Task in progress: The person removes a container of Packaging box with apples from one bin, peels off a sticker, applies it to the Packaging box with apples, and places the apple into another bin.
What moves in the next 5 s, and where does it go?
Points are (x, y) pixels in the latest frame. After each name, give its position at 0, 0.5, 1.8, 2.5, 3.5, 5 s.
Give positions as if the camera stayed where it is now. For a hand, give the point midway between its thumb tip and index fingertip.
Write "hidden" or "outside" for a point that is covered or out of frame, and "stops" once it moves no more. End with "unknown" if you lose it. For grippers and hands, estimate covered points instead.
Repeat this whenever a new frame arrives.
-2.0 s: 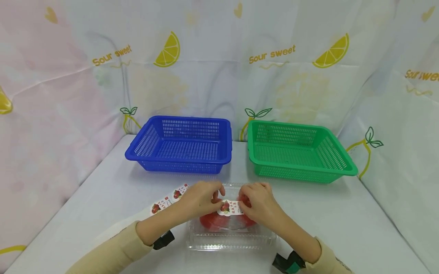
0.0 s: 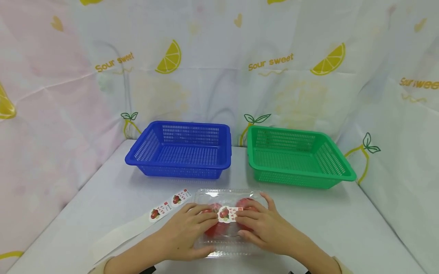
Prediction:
left hand: (213, 236) (214, 234) (223, 228) (213, 218) (191, 204) (193, 216)
right hand: (234, 228) (240, 228) (236, 220) (250, 204) (261, 198) (263, 216)

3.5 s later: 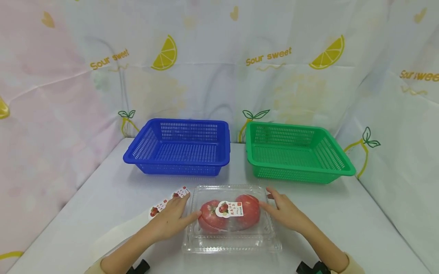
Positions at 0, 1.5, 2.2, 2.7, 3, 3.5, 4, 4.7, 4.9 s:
clear plastic box with apples: (230, 218) (231, 219) (225, 217) (216, 207) (210, 201) (199, 191) (191, 178) (184, 159) (184, 155)
white fruit sticker: (229, 209) (229, 211) (224, 207) (215, 198) (208, 191) (197, 180) (189, 167) (182, 149) (181, 144)
left hand: (190, 202) (192, 214) (185, 211) (175, 199) (168, 193) (155, 181) (148, 171) (143, 155) (143, 149)
right hand: (260, 196) (262, 213) (258, 210) (253, 203) (247, 196) (238, 187) (230, 172) (221, 152) (219, 147)

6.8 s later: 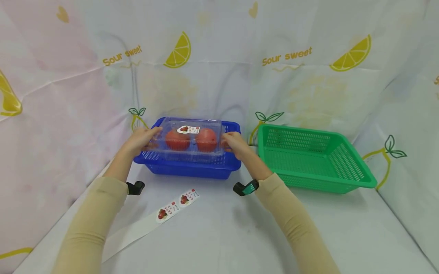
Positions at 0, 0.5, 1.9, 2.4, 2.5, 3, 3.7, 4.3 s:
clear plastic box with apples: (191, 139) (192, 141) (191, 147) stops
white fruit sticker: (189, 129) (190, 133) (190, 140) stops
left hand: (157, 131) (157, 138) (160, 145) (160, 147) (160, 147) (160, 146) (161, 136) unknown
right hand: (217, 137) (217, 139) (213, 147) (214, 143) (214, 143) (213, 143) (214, 137) unknown

